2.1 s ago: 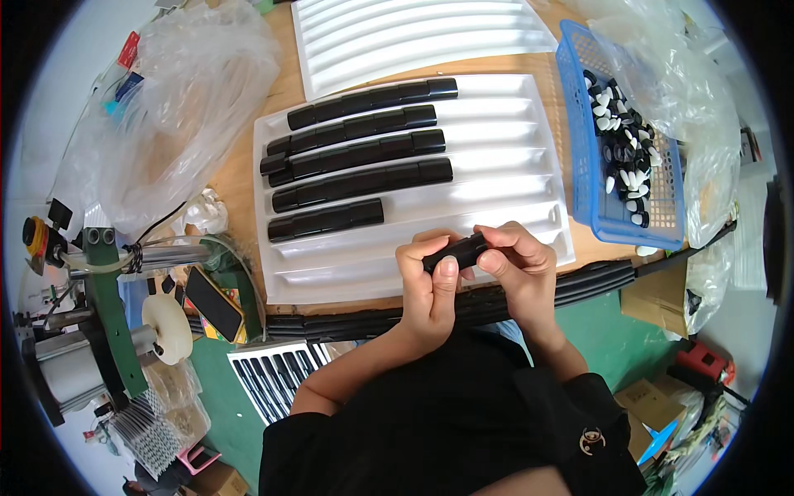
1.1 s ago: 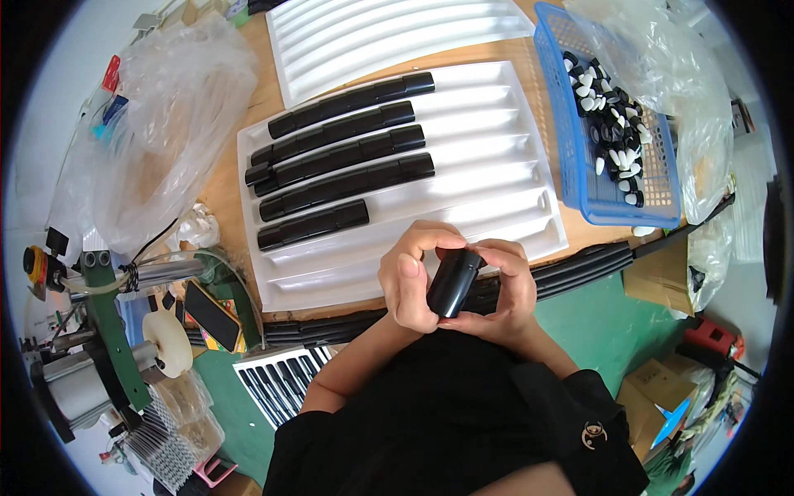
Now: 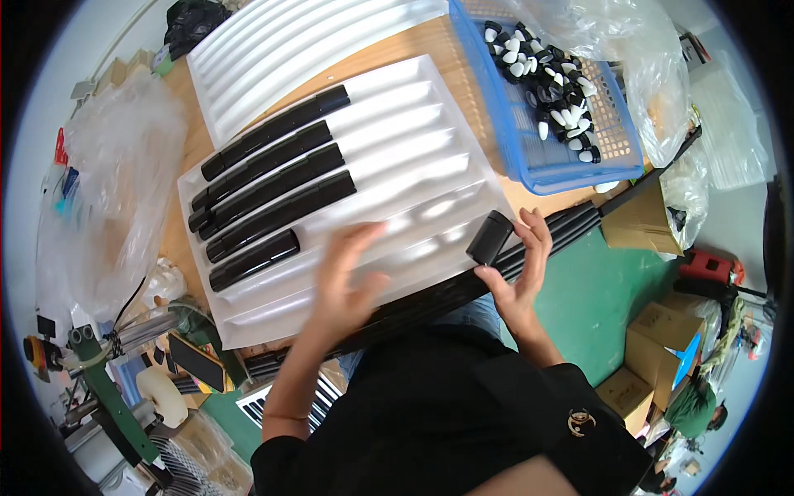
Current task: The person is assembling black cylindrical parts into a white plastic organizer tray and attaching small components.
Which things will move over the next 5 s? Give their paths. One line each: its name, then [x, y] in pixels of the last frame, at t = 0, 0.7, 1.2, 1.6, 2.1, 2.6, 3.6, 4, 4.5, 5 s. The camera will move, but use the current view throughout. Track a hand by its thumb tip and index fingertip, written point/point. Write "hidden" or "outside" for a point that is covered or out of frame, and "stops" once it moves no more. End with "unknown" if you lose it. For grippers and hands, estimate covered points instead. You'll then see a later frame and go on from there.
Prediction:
glossy black tube cap: [490, 237] [473, 257] [478, 225] [476, 231] stops
glossy black tube cap: [285, 244] [285, 244] [285, 244] [285, 244] [285, 244] [289, 245] [364, 281] [380, 282] [381, 282] [384, 287]
blue plastic basket: [548, 99] [548, 99] [548, 99] [548, 99] [548, 99] [556, 73] [545, 75] stops
black insert with white tip: hidden hidden hidden hidden hidden hidden [553, 112] [413, 268] [410, 272] [412, 280]
left hand: [386, 271]/[384, 231] [462, 250]/[468, 228] [449, 269]/[448, 223] [290, 255]/[285, 231] [291, 254]/[289, 231] [290, 253]/[298, 231] [371, 280]/[382, 251] [393, 274]/[395, 257] [379, 278]/[375, 270] [388, 280]/[383, 277]
right hand: [472, 265]/[516, 222] [453, 287]/[493, 244] [463, 247]/[506, 216] [573, 126]/[584, 126] [566, 149]/[566, 122] [592, 142]/[594, 134] [548, 120]/[548, 108] [420, 278]/[412, 253] [413, 289]/[399, 253] [415, 301]/[399, 268]

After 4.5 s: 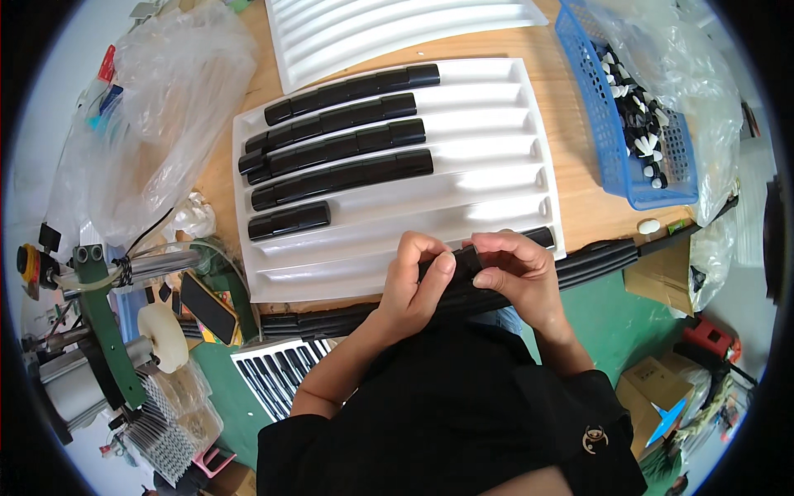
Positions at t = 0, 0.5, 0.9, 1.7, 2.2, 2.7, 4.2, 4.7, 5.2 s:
glossy black tube cap: [457, 263] [456, 269] [422, 261] [460, 269] [458, 269] [494, 204] [488, 213] stops
glossy black tube cap: hidden hidden hidden hidden hidden hidden [361, 223] [447, 251] [452, 278]
black insert with white tip: hidden hidden hidden hidden hidden hidden [618, 151] [474, 260] hidden
left hand: [447, 259]/[443, 251] [453, 264]/[447, 259] [421, 250]/[422, 246] [443, 283]/[449, 266] [453, 275]/[455, 253] [494, 208]/[480, 199] [353, 211]/[356, 204] [446, 259]/[442, 228] [437, 283]/[450, 264]
right hand: [474, 278]/[471, 240] [471, 291]/[467, 254] [470, 277]/[465, 259] [447, 280]/[455, 259] [465, 273]/[467, 247] [617, 155]/[620, 144] [625, 157]/[627, 170] [466, 276]/[474, 248] [461, 278]/[461, 260]

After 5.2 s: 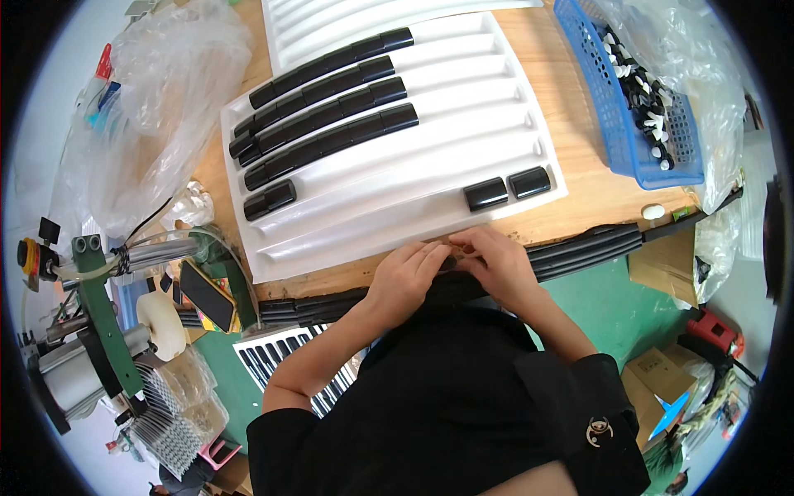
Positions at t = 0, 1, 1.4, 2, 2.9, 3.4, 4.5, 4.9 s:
glossy black tube cap: [448, 262] [437, 222] [442, 206] stops
glossy black tube cap: [282, 193] [282, 193] [282, 193] [280, 196] [418, 241] [418, 252] [444, 257] [398, 229]
black insert with white tip: hidden hidden hidden [645, 122] [458, 256] [447, 256] hidden hidden
left hand: [434, 267]/[447, 248] [428, 220]/[416, 208] [444, 214]/[422, 195] [290, 213]/[293, 195] [409, 227]/[425, 220] [430, 249]/[423, 235] [428, 273]/[428, 253] [399, 228]/[389, 217]
right hand: [458, 262]/[458, 244] [648, 102]/[651, 101] [630, 135]/[640, 129] [644, 132]/[651, 130] [475, 256]/[458, 244] [450, 257]/[439, 245] [425, 274]/[429, 254] [616, 95]/[625, 83]

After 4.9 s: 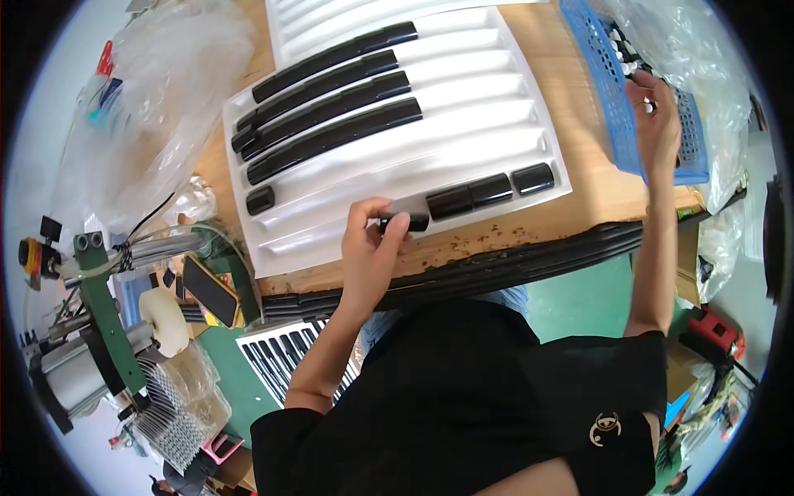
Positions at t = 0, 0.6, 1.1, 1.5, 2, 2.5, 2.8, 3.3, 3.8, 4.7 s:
glossy black tube cap: [406, 222] [417, 208] [428, 208] [421, 212] stops
glossy black tube cap: [261, 200] [261, 200] [261, 200] [261, 191] [353, 232] [448, 256] [449, 260] [443, 260] [377, 220] [380, 221]
black insert with white tip: hidden hidden [683, 123] [489, 248] [458, 255] hidden hidden hidden hidden hidden
left hand: [406, 220]/[396, 209] [406, 215]/[397, 208] [408, 208]/[400, 206] [279, 194]/[277, 183] [346, 242]/[347, 211] [441, 266]/[452, 241] [437, 266]/[447, 244] [429, 266]/[440, 246] [373, 230]/[358, 213] [409, 118]/[423, 107]
right hand: [626, 94]/[635, 82] [644, 111]/[647, 110] [683, 125]/[681, 111] [503, 253]/[501, 242] [465, 262]/[462, 229] [458, 264]/[451, 221] [456, 267]/[459, 247] [456, 267]/[466, 248] [646, 118]/[650, 104] [520, 240]/[516, 218]

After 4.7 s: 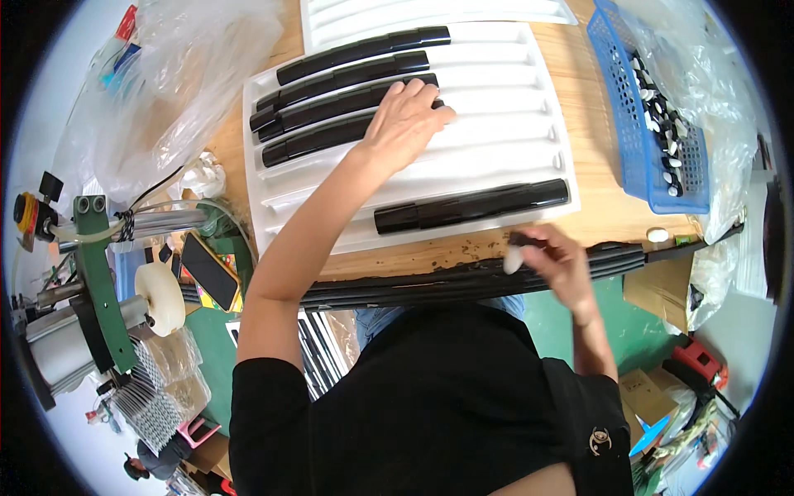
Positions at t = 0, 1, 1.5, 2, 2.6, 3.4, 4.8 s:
glossy black tube cap: [429, 105] [489, 257] [455, 245] [414, 230] [357, 224] stops
glossy black tube cap: [397, 119] [397, 119] [397, 119] [397, 119] [397, 119] [438, 193] hidden
left hand: [433, 120]/[448, 111] [479, 265]/[494, 244] [479, 262]/[498, 241] [401, 245]/[389, 224] [354, 232]/[333, 220] [431, 201]/[438, 168] [459, 259]/[479, 244]
right hand: [529, 249]/[527, 228] [497, 260]/[496, 238] [494, 254]/[493, 249] [643, 164]/[634, 154] [683, 147]/[682, 143] [484, 258]/[492, 218] [475, 259]/[473, 250]

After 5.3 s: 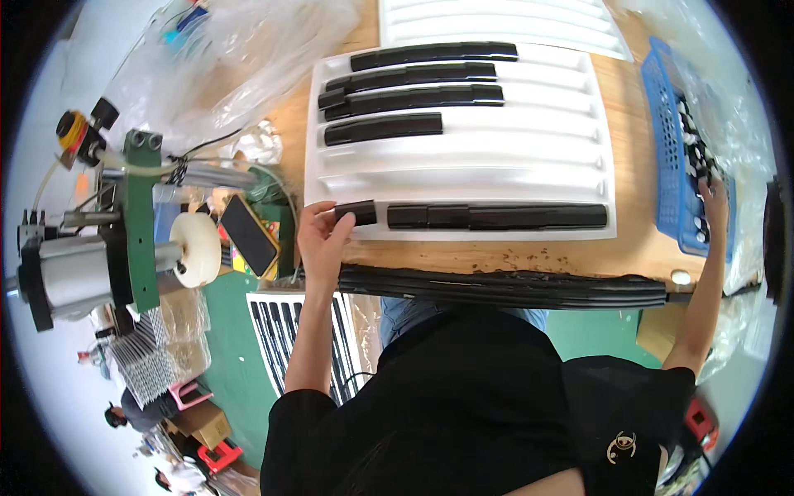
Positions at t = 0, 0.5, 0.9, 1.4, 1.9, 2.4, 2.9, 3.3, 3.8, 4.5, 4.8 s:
glossy black tube cap: [424, 124] [424, 124] [415, 122] [468, 189] [516, 258] [510, 262] [365, 214] [328, 227] [333, 227] [341, 224] [341, 224]
glossy black tube cap: [391, 126] [391, 126] [391, 126] [391, 126] [391, 126] [391, 126] [391, 126] [391, 126] [391, 126] [459, 190] [523, 262]
black insert with white tip: hidden hidden [645, 206] [509, 259] hidden hidden hidden hidden hidden hidden hidden
left hand: [343, 217]/[330, 205] [358, 232]/[342, 216] [416, 143]/[425, 126] [480, 237]/[500, 213] [498, 267]/[516, 247] [494, 263]/[511, 251] [357, 224]/[347, 204] [318, 227]/[310, 218] [330, 226]/[313, 215] [454, 206]/[459, 179] [511, 275]/[529, 252]
right hand: [702, 176]/[710, 170] [691, 162]/[692, 161] [637, 213]/[636, 197] [510, 265]/[515, 240] [516, 274]/[519, 236] [516, 262]/[509, 239] [681, 178]/[678, 167] [681, 183]/[680, 177] [689, 175]/[695, 171] [522, 265]/[523, 239] [525, 266]/[526, 229]

